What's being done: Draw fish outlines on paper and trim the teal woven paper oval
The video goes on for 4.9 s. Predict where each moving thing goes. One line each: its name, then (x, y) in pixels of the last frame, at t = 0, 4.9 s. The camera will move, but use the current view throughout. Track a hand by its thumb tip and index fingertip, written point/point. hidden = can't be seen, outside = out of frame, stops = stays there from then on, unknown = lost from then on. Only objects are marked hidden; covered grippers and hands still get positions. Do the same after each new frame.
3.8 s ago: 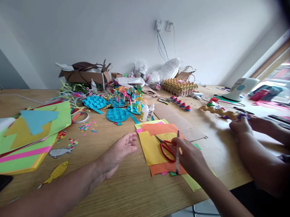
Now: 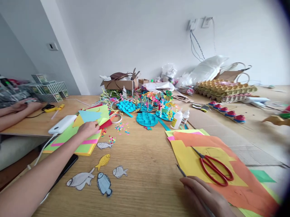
ballpoint pen: (187, 178) (201, 204)

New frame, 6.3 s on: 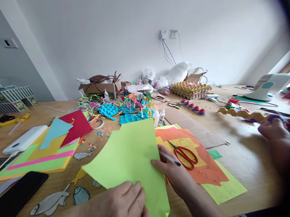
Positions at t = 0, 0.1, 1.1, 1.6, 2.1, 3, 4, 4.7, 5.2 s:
ballpoint pen: (169, 157) (169, 158) (183, 173) (185, 181) (162, 160) (190, 172) (163, 170) stops
light green paper sheet: (131, 160) (130, 161) (141, 167) (122, 172) (93, 176) (144, 172) (131, 163) (132, 172) (131, 167)
left hand: (140, 199)/(142, 203) (141, 200)/(143, 203) (115, 182)/(120, 162) (89, 159)/(87, 143) (81, 150)/(70, 168) (124, 132)/(128, 129) (112, 134)/(114, 133) (119, 155)/(123, 156) outside/(139, 196)
right hand: (151, 160)/(148, 147) (152, 160)/(148, 147) (161, 160)/(162, 145) (171, 171)/(167, 160) (149, 160)/(148, 145) (171, 169)/(175, 159) (158, 170)/(153, 166) (157, 170)/(152, 166) (157, 168)/(153, 164)

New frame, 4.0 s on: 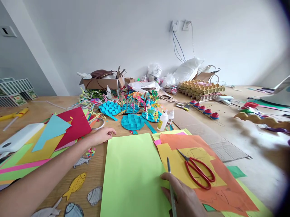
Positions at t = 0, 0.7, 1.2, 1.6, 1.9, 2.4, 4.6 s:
ballpoint pen: (172, 187) (170, 189) (171, 187) (170, 182) (170, 183) (175, 216) outside
light green paper sheet: (134, 176) (135, 190) (134, 184) (134, 182) stops
slender gray paper fish template: (42, 213) (42, 213) (42, 213) (42, 213) (42, 213) (42, 213) outside
left hand: (113, 137)/(115, 135) (120, 166)/(125, 167) outside outside/(141, 213) outside/(141, 210) outside/(137, 204) outside
right hand: (166, 186)/(160, 181) (165, 187)/(159, 181) (166, 185)/(160, 178) (165, 182)/(160, 175) (167, 182)/(159, 175) (162, 201)/(158, 199) (175, 214)/(165, 206)

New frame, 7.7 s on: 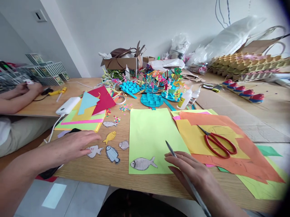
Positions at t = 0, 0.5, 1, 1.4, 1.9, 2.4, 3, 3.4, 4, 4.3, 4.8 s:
ballpoint pen: (188, 179) (202, 183) (219, 189) (240, 199) (229, 192) (225, 190) (216, 191) (195, 186) (185, 167) stops
wide white paper fish template: (94, 151) (94, 151) (127, 155) (182, 164) (178, 162) (177, 162) (170, 161) (167, 161) (167, 160) (169, 160) (170, 160)
left hand: (90, 148)/(100, 142) (88, 153)/(97, 147) (119, 157)/(122, 155) (171, 165)/(171, 163) (171, 163)/(170, 160) (172, 164)/(170, 161) (139, 149)/(141, 159) unknown
right hand: (175, 164)/(165, 162) (185, 165)/(177, 163) (198, 168)/(189, 163) (213, 172)/(204, 166) (206, 171)/(196, 166) (204, 169)/(194, 166) (196, 170)/(186, 164) (177, 166)/(169, 164) (175, 163)/(169, 157) (175, 164)/(169, 156) (176, 164)/(170, 155)

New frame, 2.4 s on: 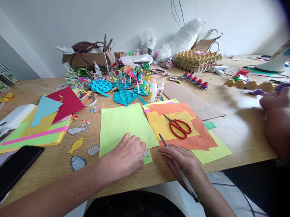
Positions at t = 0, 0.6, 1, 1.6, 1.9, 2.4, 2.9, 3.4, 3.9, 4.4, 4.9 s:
ballpoint pen: (178, 168) (171, 171) (154, 173) (152, 156) (154, 157) (155, 156) (155, 156) (154, 157) (156, 156) stops
wide white paper fish template: (145, 154) (136, 155) (133, 156) (138, 154) (140, 154) (141, 153) (138, 154) (137, 154) (140, 154) stops
left hand: (141, 157)/(140, 154) (106, 151)/(110, 161) unknown
right hand: (165, 154)/(157, 154) (158, 157)/(149, 155) (141, 159)/(133, 159) (144, 155)/(138, 151) (145, 156)/(139, 149) (146, 155)/(141, 148) (146, 153)/(141, 151) (146, 152)/(140, 151) (147, 153)/(141, 151) (150, 155)/(143, 150) (151, 155)/(142, 150)

